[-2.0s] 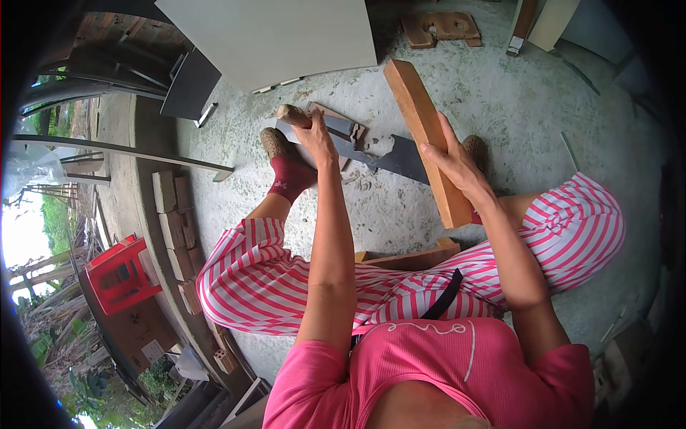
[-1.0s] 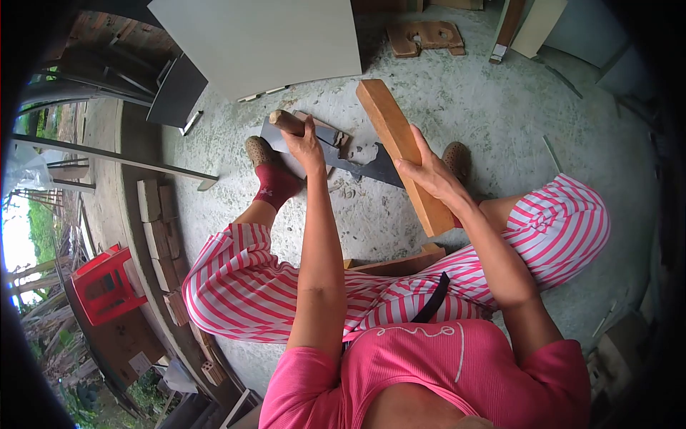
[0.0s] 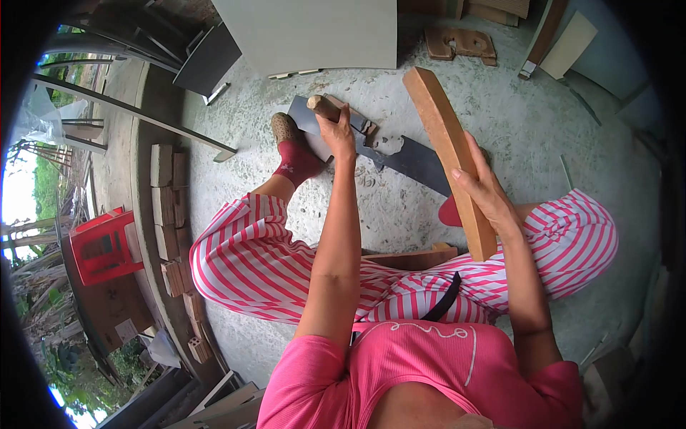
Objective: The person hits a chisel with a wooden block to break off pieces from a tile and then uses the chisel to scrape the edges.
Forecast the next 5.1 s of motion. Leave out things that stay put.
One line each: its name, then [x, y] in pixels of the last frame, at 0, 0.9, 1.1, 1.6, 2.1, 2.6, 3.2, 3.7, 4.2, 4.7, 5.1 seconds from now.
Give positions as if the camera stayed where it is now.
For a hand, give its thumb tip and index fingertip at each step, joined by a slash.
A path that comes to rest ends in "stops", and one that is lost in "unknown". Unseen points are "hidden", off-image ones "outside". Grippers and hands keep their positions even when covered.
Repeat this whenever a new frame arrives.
wooden-handled chisel: [334, 114] [341, 113] [342, 111] [350, 106] [351, 104] [351, 110] [343, 110] [343, 115] [321, 148] [337, 116] [351, 109]
long wooden block: [453, 159] [457, 163] [454, 151] [438, 100] [444, 124] [453, 133] [427, 113] [379, 115] [452, 166] stops
left hand: [346, 105]/[329, 103] [355, 106]/[336, 100] [355, 106]/[339, 100] [362, 106]/[349, 97] [365, 106]/[355, 99] [364, 106]/[354, 104] [358, 101]/[339, 102] [359, 109]/[345, 103] [317, 139]/[314, 145] [349, 105]/[333, 110] [367, 108]/[351, 101]

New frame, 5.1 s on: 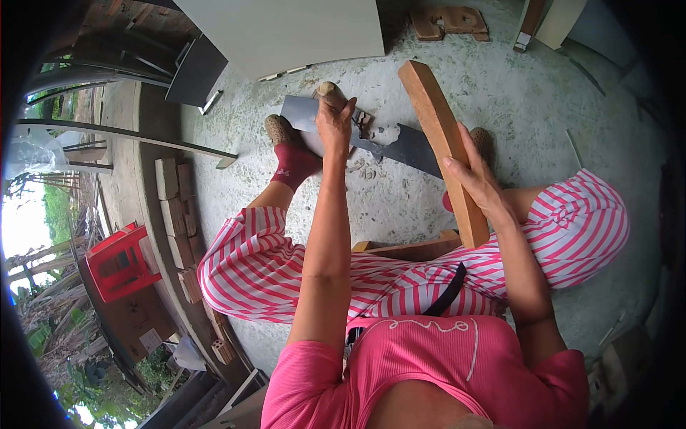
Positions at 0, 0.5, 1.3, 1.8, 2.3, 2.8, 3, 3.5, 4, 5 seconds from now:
wooden-handled chisel: [339, 104] [347, 101] [369, 95] [351, 95] [318, 114] [344, 94] [344, 98] [373, 97] [378, 102] [317, 129]
long wooden block: [447, 150] [442, 151] [467, 66] [453, 113] [459, 141] [461, 142] [462, 142] [462, 119] [423, 129] [437, 131]
left hand: [355, 102]/[337, 97] [361, 105]/[349, 93] [380, 101]/[367, 88] [361, 99]/[351, 89] [319, 106]/[307, 106] [361, 91]/[345, 88] [359, 93]/[341, 91] [384, 97]/[366, 91] [390, 100]/[377, 92] [301, 119]/[300, 124]
right hand: [448, 160]/[462, 124] [442, 161]/[455, 128] [445, 79]/outside [446, 132]/[464, 84] [458, 157]/[474, 114] [461, 157]/[479, 116] [461, 156]/[479, 117] [459, 157]/[489, 95] [421, 152]/[439, 103] [434, 149]/[455, 105]

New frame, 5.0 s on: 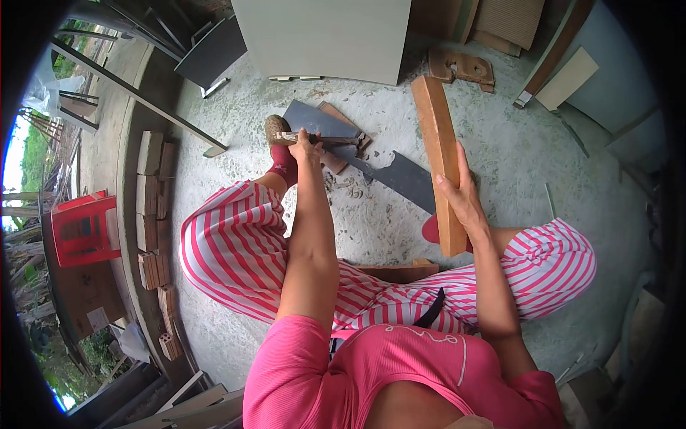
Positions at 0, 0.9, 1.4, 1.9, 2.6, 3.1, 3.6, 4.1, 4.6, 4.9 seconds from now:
wooden-handled chisel: [316, 139] [365, 107] [375, 111] [349, 105] [320, 119] [330, 107] [366, 108] [372, 111] [321, 117] [348, 109]
long wooden block: [443, 161] [459, 136] [419, 139] [442, 91] [463, 163] [469, 149] [477, 131] [440, 147] [447, 166] [441, 169]
left hand: [305, 126]/[301, 130] [380, 111]/[361, 103] [385, 117]/[372, 105] [365, 106]/[349, 98] [318, 106]/[311, 110] [336, 96]/[324, 99] [384, 112]/[362, 104] [383, 115]/[368, 105] [327, 108]/[313, 110] [367, 112]/[348, 103]
right hand: [440, 175]/[461, 142] [454, 171]/[486, 119] [412, 162]/[432, 118] [425, 102]/[463, 50] [470, 182]/[478, 151] unknown

